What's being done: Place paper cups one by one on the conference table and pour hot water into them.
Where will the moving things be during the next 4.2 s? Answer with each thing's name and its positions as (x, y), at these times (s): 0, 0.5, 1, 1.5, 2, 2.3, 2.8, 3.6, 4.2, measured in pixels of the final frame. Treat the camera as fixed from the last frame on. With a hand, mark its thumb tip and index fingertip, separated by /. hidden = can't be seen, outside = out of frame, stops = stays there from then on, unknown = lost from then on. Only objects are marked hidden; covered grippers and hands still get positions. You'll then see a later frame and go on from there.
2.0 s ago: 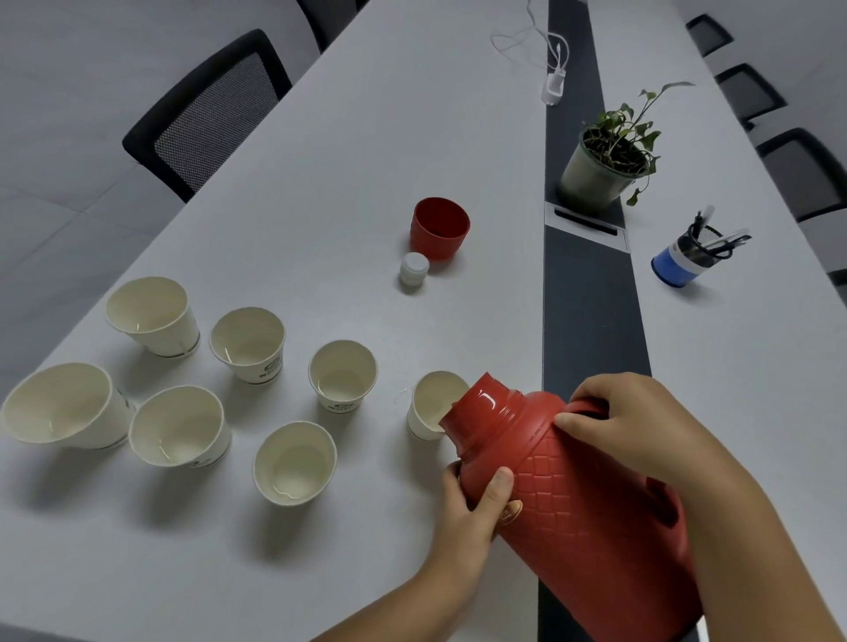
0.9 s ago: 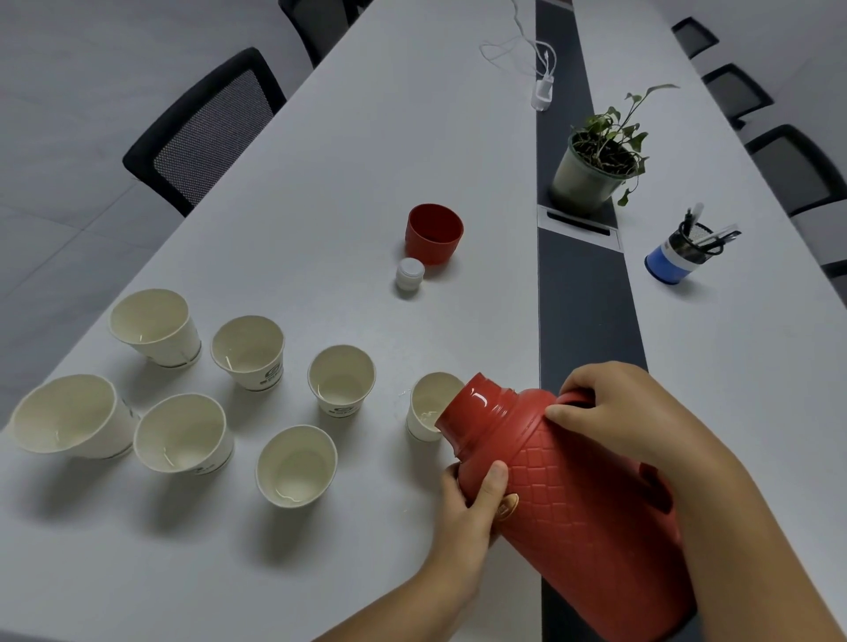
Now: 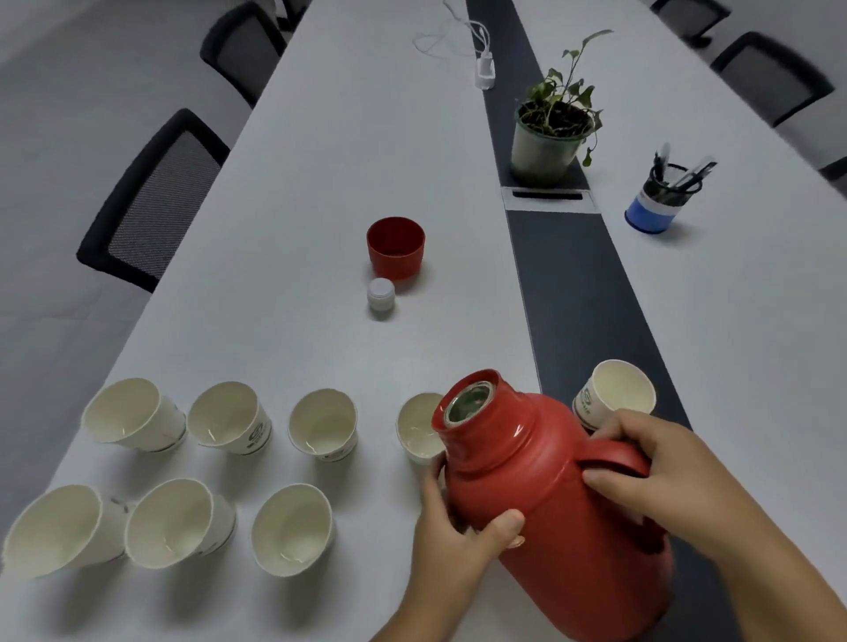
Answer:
red thermos flask: (556, 503) (561, 404) (504, 308) (499, 298) stops
white paper cup: (615, 394) (615, 394) (615, 394) (615, 394) (613, 397) (603, 399) (496, 512) (424, 514) (411, 519)
left hand: (526, 531)/(467, 450) (582, 446)/(545, 333) (521, 334)/(508, 251) (515, 327)/(474, 262) (536, 560)/(516, 507) (534, 560)/(519, 506) (393, 636)/(388, 599) outside/(358, 625) (443, 500)/(416, 484)
right hand: (579, 480)/(583, 470) (615, 445)/(630, 426) (548, 343)/(561, 328) (585, 359)/(610, 325) (577, 430)/(645, 383) (570, 424)/(621, 379) (462, 547)/(501, 494) (451, 576)/(469, 511) (526, 411)/(528, 387)

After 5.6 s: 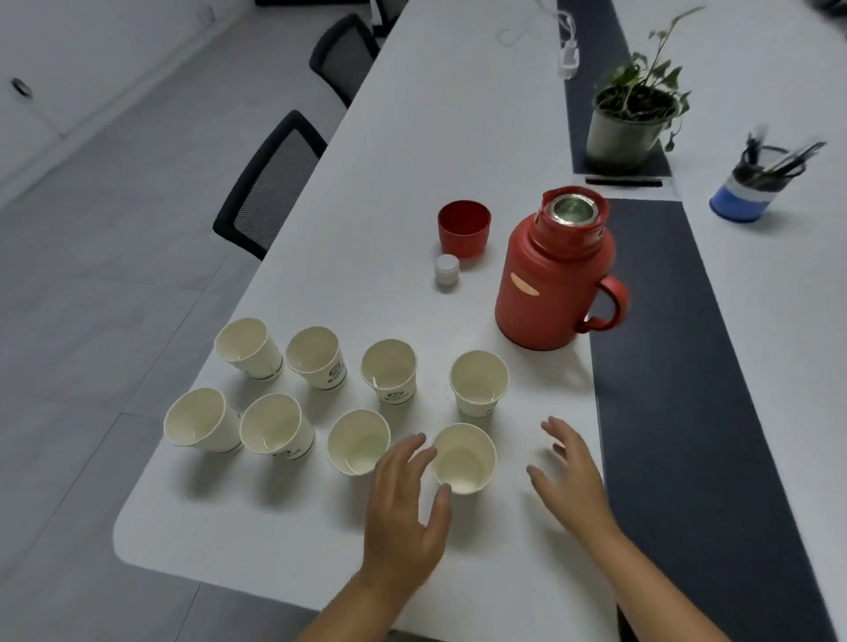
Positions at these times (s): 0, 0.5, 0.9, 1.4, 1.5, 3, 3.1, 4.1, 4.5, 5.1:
red thermos flask: (556, 273) (555, 277) (583, 292) (640, 399) (631, 444) (598, 592) (596, 585) (588, 577) (593, 570) (590, 550)
left hand: (446, 471)/(435, 444) (555, 306)/(520, 242) (596, 322)/(566, 251) (657, 457)/(576, 345) (635, 508)/(555, 388) (515, 553)/(511, 510) (519, 540)/(511, 509) (504, 550)/(519, 508) (508, 550)/(521, 509) (561, 587)/(505, 485)
right hand: (528, 469)/(539, 419) (591, 309)/(596, 311) (636, 319)/(656, 319) (716, 391)/(733, 404) (694, 434)/(715, 448) (546, 481)/(563, 483) (539, 472)/(564, 478) (524, 456)/(545, 454) (522, 450)/(551, 451) (598, 509)/(609, 506)

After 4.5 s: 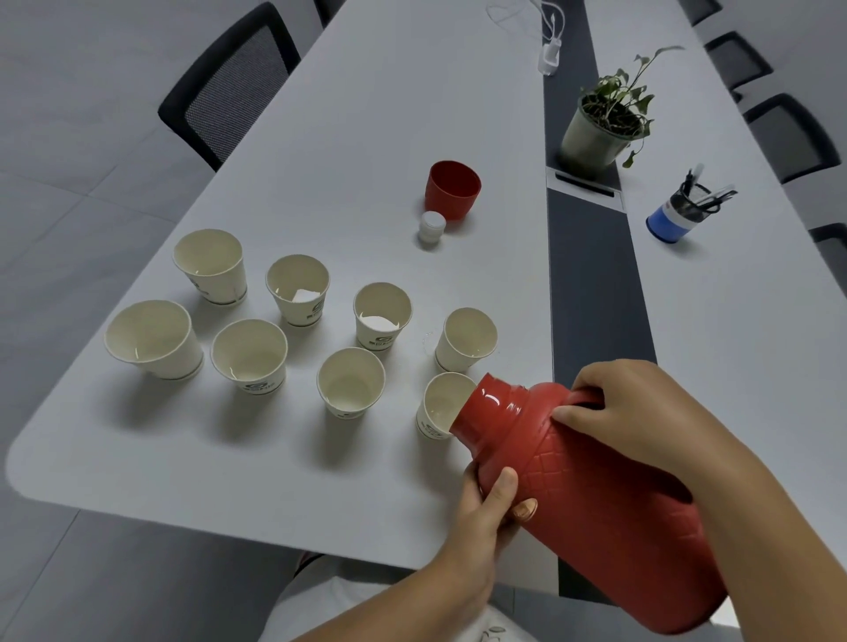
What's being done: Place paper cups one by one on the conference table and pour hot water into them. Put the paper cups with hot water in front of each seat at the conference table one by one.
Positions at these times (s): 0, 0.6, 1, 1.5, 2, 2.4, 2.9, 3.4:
red thermos flask: (596, 496) (599, 479) (617, 379) (573, 253) (546, 233) stops
white paper cup: (446, 404) (446, 404) (446, 404) (446, 404) (446, 404) (446, 404) (452, 410) (538, 549)
white paper cup: (351, 383) (351, 383) (351, 383) (351, 383) (351, 383) (351, 383) (348, 381) (464, 494)
left hand: (519, 481)/(514, 452) (571, 510)/(509, 428) (634, 414)/(586, 326) (581, 277)/(576, 199) (539, 247)/(531, 196) (416, 408)/(407, 386) (369, 415)/(336, 362) (468, 551)/(460, 479)
right hand: (544, 396)/(564, 399) (600, 449)/(618, 445) (644, 399)/(667, 389) (590, 293)/(612, 282) (565, 269)/(581, 257) (502, 428)/(518, 392) (415, 439)/(456, 389) (477, 534)/(541, 528)

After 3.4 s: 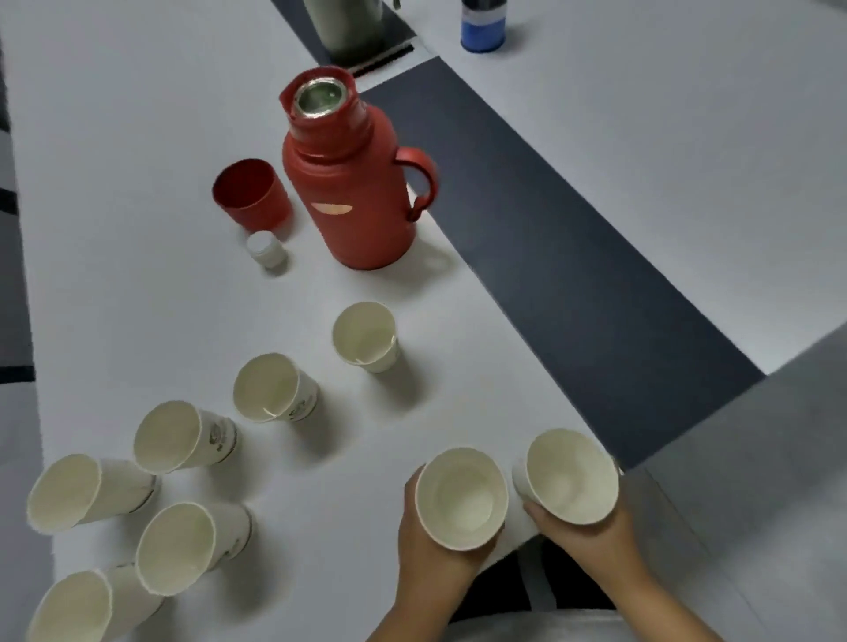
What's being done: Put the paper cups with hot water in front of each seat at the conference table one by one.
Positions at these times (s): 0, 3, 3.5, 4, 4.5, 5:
white paper cup: (566, 477) hidden hidden outside outside outside
white paper cup: (461, 499) hidden hidden hidden outside outside

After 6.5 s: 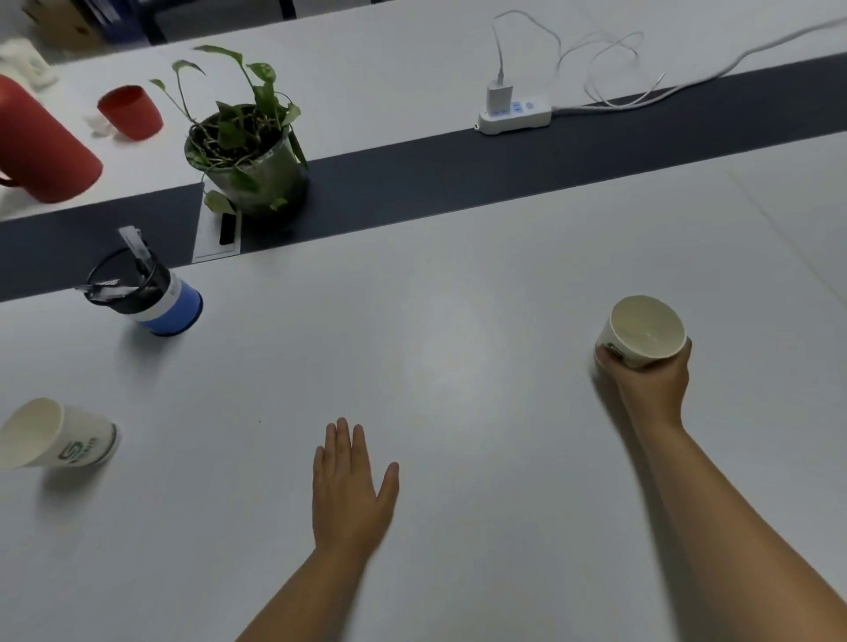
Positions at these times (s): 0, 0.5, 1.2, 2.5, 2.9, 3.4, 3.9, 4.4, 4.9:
left hand: (386, 455)/(347, 414) (387, 453)/(346, 415) outside outside outside outside outside outside outside
right hand: (598, 350)/(655, 327) (594, 345)/(652, 318) outside outside outside outside outside outside outside

